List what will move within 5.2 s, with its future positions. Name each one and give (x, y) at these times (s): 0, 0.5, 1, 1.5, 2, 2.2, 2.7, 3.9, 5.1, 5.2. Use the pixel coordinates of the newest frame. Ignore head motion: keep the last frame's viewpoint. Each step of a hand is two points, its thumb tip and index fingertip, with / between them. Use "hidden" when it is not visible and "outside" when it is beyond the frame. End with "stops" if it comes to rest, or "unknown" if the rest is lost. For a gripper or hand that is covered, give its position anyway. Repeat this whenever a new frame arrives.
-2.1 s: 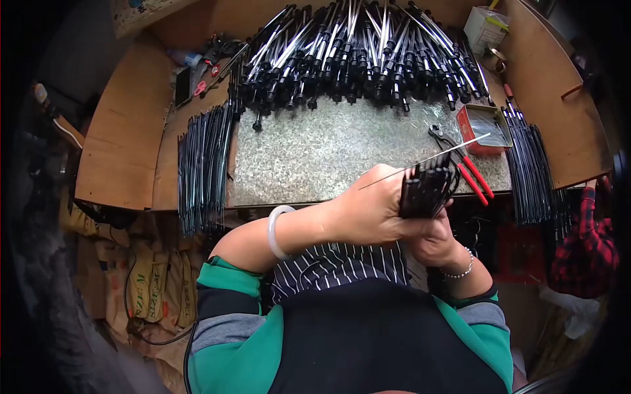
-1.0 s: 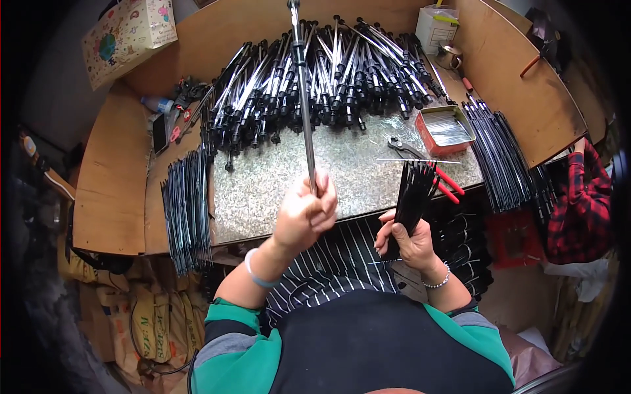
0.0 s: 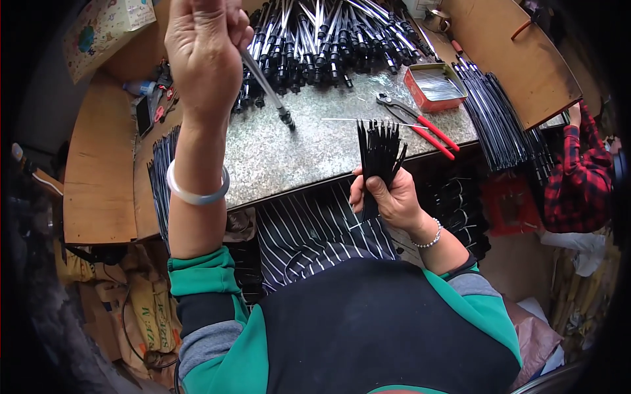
bundle of black umbrella ribs threaded with wire: (378, 169) (359, 161) (340, 154) (333, 160) (331, 158) (330, 157) (334, 150) (330, 156) (327, 170) (327, 170)
metal umbrella shaft with black fittings: (251, 67) (302, 169) (302, 167) (311, 167) (320, 168) (321, 168) (326, 162) (322, 164) (326, 172) (326, 172)
left hand: outside (275, 113)/(291, 82) (277, 120)/(283, 90) (291, 122)/(298, 99) (287, 118)/(318, 101) (286, 120)/(317, 102) (313, 122)/(307, 99) (317, 129)/(318, 108) (278, 134)/(311, 111) (280, 135)/(311, 112)
right hand: (372, 182)/(355, 175) (356, 174)/(338, 171) (332, 172)/(321, 169) (329, 164)/(317, 153) (333, 157)/(317, 148) (330, 156)/(317, 143) (327, 161)/(327, 138) (324, 167)/(330, 151) (339, 162)/(336, 157) (339, 162)/(337, 157)

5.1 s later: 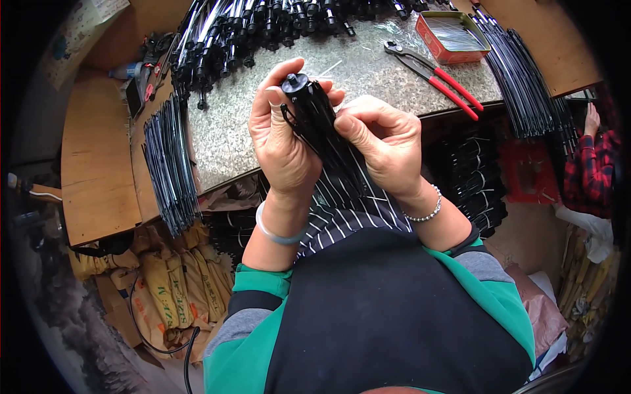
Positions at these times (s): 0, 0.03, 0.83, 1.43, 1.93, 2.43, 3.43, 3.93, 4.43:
bundle of black umbrella ribs threaded with wire: (325, 133) (326, 133) (300, 138) (271, 157) (269, 140) (274, 139) (274, 155) (276, 150) (292, 152)
metal umbrella shaft with black fittings: (323, 136) (324, 136) (298, 136) (268, 154) (268, 135) (274, 135) (273, 150) (275, 144) (293, 145)
red-handled pincers: (434, 76) (434, 76) (434, 76) (434, 76) (388, 100) (365, 132) (366, 150) (359, 147) (376, 133)
left hand: (256, 95)/(299, 62) (259, 95)/(299, 63) (329, 105)/(322, 74) (303, 123)/(304, 100) (293, 113)/(296, 96) (297, 115)/(300, 101) (307, 130)/(308, 109) (308, 122)/(310, 107) (318, 127)/(324, 109)
right hand: (340, 121)/(337, 116) (341, 122)/(338, 116) (324, 167)/(331, 125) (417, 91)/(423, 95) (429, 147)/(432, 138) (411, 175)/(417, 152) (416, 187)/(397, 157) (397, 181)/(373, 135) (415, 154)/(417, 132)

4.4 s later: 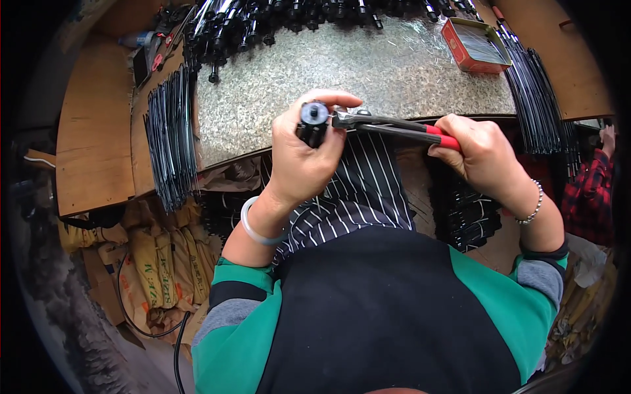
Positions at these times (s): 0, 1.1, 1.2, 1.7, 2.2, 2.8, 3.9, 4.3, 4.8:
bundle of black umbrella ribs threaded with wire: (312, 135) (303, 133) (302, 134) (302, 128) (305, 127) (299, 128) (298, 135) (300, 132) (303, 139)
metal umbrella shaft with black fittings: (314, 128) (302, 128) (301, 129) (302, 123) (305, 123) (298, 124) (298, 131) (299, 127) (302, 133)
red-handled pincers: (399, 128) (400, 132) (398, 133) (396, 127) (398, 125) (388, 132) (402, 152) (384, 159) (402, 152)
left hand: (343, 113)/(351, 95) (344, 113)/(350, 84) (345, 112)/(349, 83) (344, 109)/(346, 77) (347, 109)/(349, 77) (334, 98)/(341, 87) (342, 112)/(350, 96) (347, 108)/(356, 91) (348, 116)/(353, 98)
right hand: (433, 155)/(437, 133) (438, 167)/(453, 169) (436, 169)/(454, 171) (437, 161)/(417, 129) (442, 159)/(421, 122) (423, 165)/(405, 133) (448, 197)/(435, 139) (440, 189)/(424, 181) (459, 180)/(457, 180)

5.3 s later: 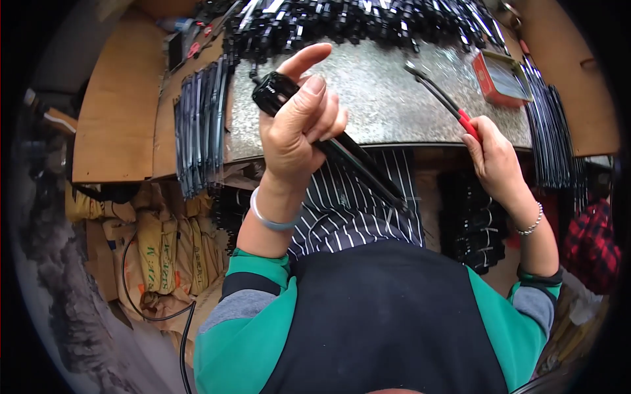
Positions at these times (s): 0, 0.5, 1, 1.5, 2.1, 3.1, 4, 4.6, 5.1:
bundle of black umbrella ribs threaded with wire: (335, 148) (449, 98) (383, 47) (406, 51) (394, 53) (401, 57) (388, 67) (427, 70) (437, 85)
metal umbrella shaft with black fittings: (340, 153) (482, 111) (371, 0) outside outside (385, 2) (382, 6) (436, 12) (439, 23)
red-handled pincers: (446, 100) (482, 107) stops
left hand: (325, 80)/(340, 49) (374, 105)/(408, 116) (411, 44)/outside (422, 4)/outside (430, 4)/outside (400, 11)/outside (409, 30)/outside unknown
right hand: (467, 140)/(470, 131) (455, 96)/(451, 49) (387, 91)/(433, 24) (422, 45)/outside (403, 47)/(407, 30) (411, 72)/(419, 60) (400, 79)/(411, 38) (432, 64)/(433, 17) (438, 79)/(409, 50)

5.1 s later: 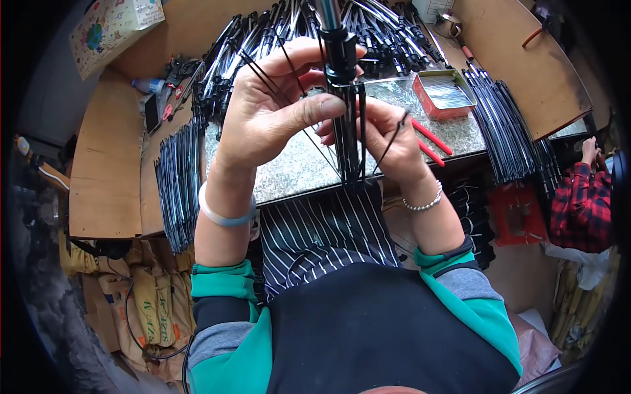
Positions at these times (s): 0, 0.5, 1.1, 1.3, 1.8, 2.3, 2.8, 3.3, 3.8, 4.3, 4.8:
bundle of black umbrella ribs threaded with wire: (347, 133) (352, 135) (347, 127) (350, 128) (340, 130) (319, 111) (292, 122) (307, 199) (284, 193) (281, 179) (284, 180)
metal umbrella shaft with black fittings: (341, 79) (344, 79) (338, 79) (339, 77) (332, 75) (318, 73) (275, 95) (303, 186) (275, 180) (276, 162) (278, 162)
red-handled pincers: (420, 138) (420, 138) (420, 138) (420, 138) (420, 138) (420, 138) (420, 138) (420, 138) (420, 138) (357, 172) (348, 189)
left hand: (344, 110)/(341, 48) (359, 115)/(355, 59) (370, 105)/(356, 58) (359, 96)/(343, 44) (342, 89)/(343, 37) (350, 94)/(331, 44) (321, 100)/(282, 47) (335, 173)/(338, 156) (309, 172)/(315, 154) (303, 163)/(312, 150) (305, 164)/(313, 151)
right hand: (352, 126)/(329, 105) (350, 146)/(351, 121) (342, 137)/(352, 122) (345, 132)/(354, 118) (351, 129)/(360, 115) (331, 136)/(346, 117) (326, 172)/(365, 126) (329, 223)/(350, 158) (399, 146)/(406, 147) (398, 209)/(404, 194) (386, 222)/(390, 201)

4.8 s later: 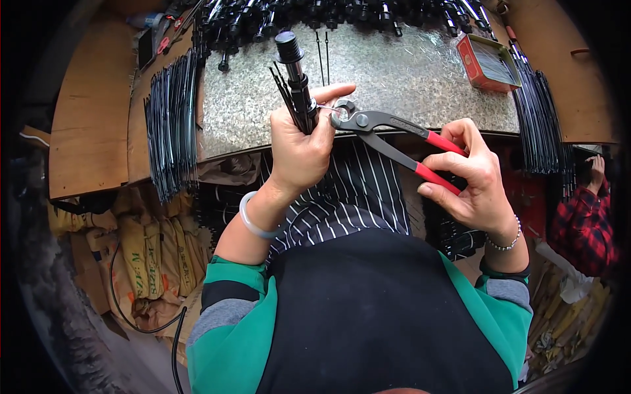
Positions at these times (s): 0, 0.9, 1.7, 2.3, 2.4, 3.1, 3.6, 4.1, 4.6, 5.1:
bundle of black umbrella ribs threaded with wire: (305, 118) (308, 130) (322, 133) (374, 198) (392, 167) hidden hidden hidden hidden hidden
metal umbrella shaft with black fittings: (300, 96) (304, 109) (322, 114) (401, 213) (411, 188) hidden hidden hidden hidden hidden
red-handled pincers: (402, 144) (390, 153) (393, 151) (439, 91) (439, 91) (439, 91) (434, 85) (453, 80) (445, 112) (445, 112)
bundle of black umbrella ribs: hidden hidden hidden hidden hidden (157, 127) (158, 118) (137, 99) (87, 86) (365, 63)
left hand: (336, 103)/(346, 88) (350, 122)/(354, 95) (349, 132)/(369, 114) (410, 211)/(434, 190) (437, 216)/(464, 200) (156, 104)/(147, 107) (173, 100)/(163, 105) (146, 87)/(140, 95) (136, 49)/(113, 53) (341, 150)/(345, 144)
right hand: (424, 189)/(433, 165) (423, 185)/(416, 150) (412, 179)/(411, 162) (417, 132)/(409, 115) (432, 118)/(370, 136) (546, 117)/(555, 108) (452, 107)/(462, 90) (465, 96)/(479, 79) (278, 120)/outside outside

